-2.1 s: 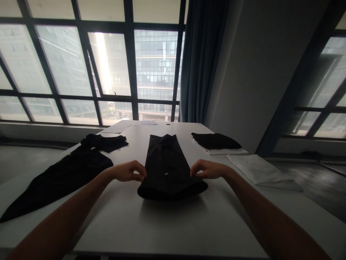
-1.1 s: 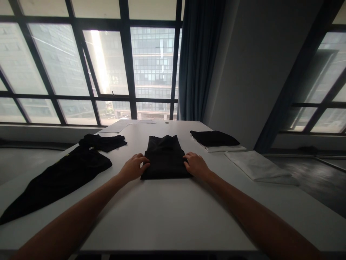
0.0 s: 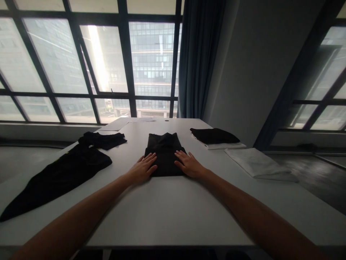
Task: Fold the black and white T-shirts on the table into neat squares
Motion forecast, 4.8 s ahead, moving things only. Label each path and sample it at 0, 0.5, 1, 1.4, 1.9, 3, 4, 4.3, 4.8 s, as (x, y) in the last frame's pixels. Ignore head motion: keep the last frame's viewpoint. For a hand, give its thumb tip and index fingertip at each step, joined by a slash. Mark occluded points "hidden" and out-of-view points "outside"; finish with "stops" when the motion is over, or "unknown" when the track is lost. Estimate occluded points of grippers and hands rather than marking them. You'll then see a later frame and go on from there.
plain black T-shirt: (165, 155) (166, 156) (167, 156) (170, 160) (179, 174) (170, 166) (160, 157) (160, 161) (165, 163)
left hand: (157, 166)/(158, 157) (144, 177)/(149, 163) (147, 172)/(150, 166) (148, 171)/(152, 163) (151, 176)/(157, 173) (144, 163)/(150, 162) (146, 156)/(143, 150) (145, 166)/(143, 153) (149, 164)/(147, 155)
right hand: (174, 162)/(173, 154) (191, 166)/(183, 160) (190, 160)/(183, 159) (193, 160)/(188, 162) (202, 168)/(194, 165) (189, 165)/(188, 165) (179, 154)/(179, 150) (180, 162)/(179, 156) (184, 161)/(182, 155)

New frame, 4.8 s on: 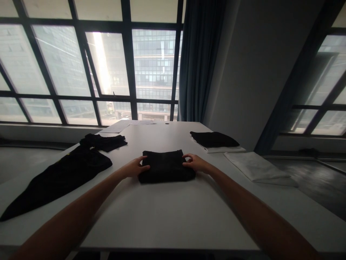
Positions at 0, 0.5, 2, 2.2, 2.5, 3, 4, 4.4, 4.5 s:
plain black T-shirt: (165, 166) (164, 166) (180, 161) (181, 160) (220, 149) (243, 162) (250, 162) stops
black T-shirt with white and yellow print: (68, 171) (68, 171) (68, 171) (68, 171) (68, 171) (68, 171) (154, 169) (151, 160) (152, 160)
left hand: (149, 167)/(147, 158) (150, 161)/(150, 159) (160, 178)/(162, 167) (160, 178)/(162, 168) (161, 178)/(162, 168) (144, 161)/(142, 155) (165, 189)/(165, 195) (141, 168)/(138, 157) (135, 164)/(129, 156)
right hand: (183, 165)/(182, 158) (180, 159)/(178, 153) (197, 158)/(198, 154) (198, 154)/(198, 150) (238, 139)/(243, 134) (236, 154)/(242, 155) (192, 159)/(186, 152) (187, 161)/(188, 160) (188, 160)/(192, 161)

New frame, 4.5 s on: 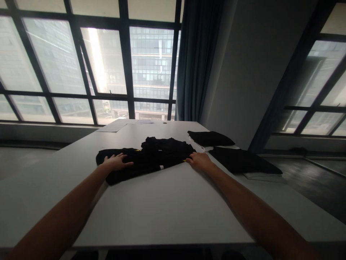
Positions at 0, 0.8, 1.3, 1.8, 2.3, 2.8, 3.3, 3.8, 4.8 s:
black T-shirt with white and yellow print: (151, 159) (157, 159) (156, 162) (152, 146) (158, 139) (157, 140) (154, 145) (157, 148) (157, 160)
left hand: (134, 163)/(128, 155) (121, 165)/(117, 154) (118, 153)/(117, 149) (109, 150)/(109, 150) (134, 141)/(134, 137) (127, 152)/(128, 149) (110, 162)/(111, 160) (106, 168)/(107, 165) unknown
right hand: (186, 159)/(190, 160) (193, 157)/(200, 161) (186, 153)/(182, 145) (186, 143)/(185, 143) (175, 141)/(179, 137) (177, 147)/(178, 145) (197, 174)/(192, 166) (207, 160)/(204, 161) (204, 156)/(205, 161)

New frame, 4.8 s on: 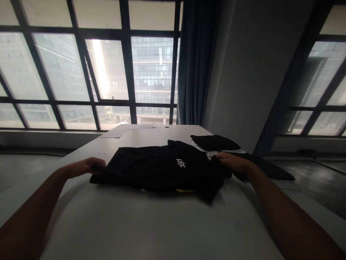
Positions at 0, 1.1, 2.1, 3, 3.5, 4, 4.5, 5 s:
black T-shirt with white and yellow print: (161, 168) (158, 164) (155, 170) (149, 176) (152, 165) (152, 166) (147, 163) (143, 154)
right hand: (210, 162)/(211, 167) (196, 163)/(197, 160) (190, 172)/(191, 163) (180, 141)/(178, 139) (194, 161)/(189, 155) (197, 166)/(193, 162) (172, 167)/(179, 159) (172, 144)/(173, 139)

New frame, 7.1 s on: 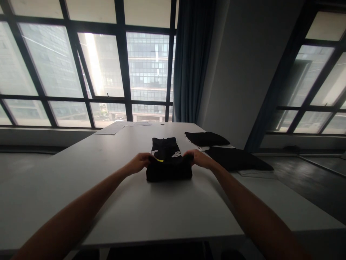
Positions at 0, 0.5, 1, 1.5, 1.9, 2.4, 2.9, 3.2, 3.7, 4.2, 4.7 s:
black T-shirt with white and yellow print: (168, 160) (167, 159) (167, 159) (166, 159) (167, 160) (167, 159) (163, 165) (163, 164) (162, 163) (163, 163) (176, 167)
left hand: (154, 162)/(155, 162) (152, 167)/(156, 157) (159, 171)/(163, 163) (158, 171)/(160, 163) (148, 169)/(154, 166) (150, 166)/(152, 167) (151, 160)/(148, 152) (156, 161)/(157, 154) (159, 170)/(158, 161) (154, 167)/(153, 159) (157, 168)/(159, 161)
right hand: (182, 160)/(182, 161) (182, 166)/(179, 164) (179, 165)/(178, 159) (173, 167)/(171, 161) (188, 168)/(178, 164) (185, 166)/(179, 167) (176, 156)/(177, 153) (171, 159)/(170, 152) (167, 167)/(165, 161) (172, 165)/(175, 156) (182, 155)/(183, 146)

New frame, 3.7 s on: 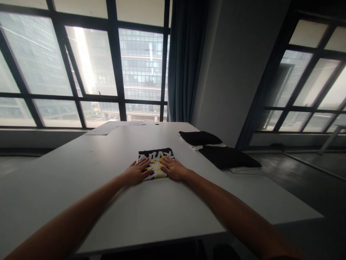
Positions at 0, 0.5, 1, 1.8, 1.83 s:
black T-shirt with white and yellow print: (156, 163) (157, 163) (170, 166) (214, 149) (216, 153)
right hand: (160, 167)/(159, 161) (166, 165)/(169, 156) (176, 154)/(177, 146) (205, 136)/(211, 131) (201, 139)/(205, 134)

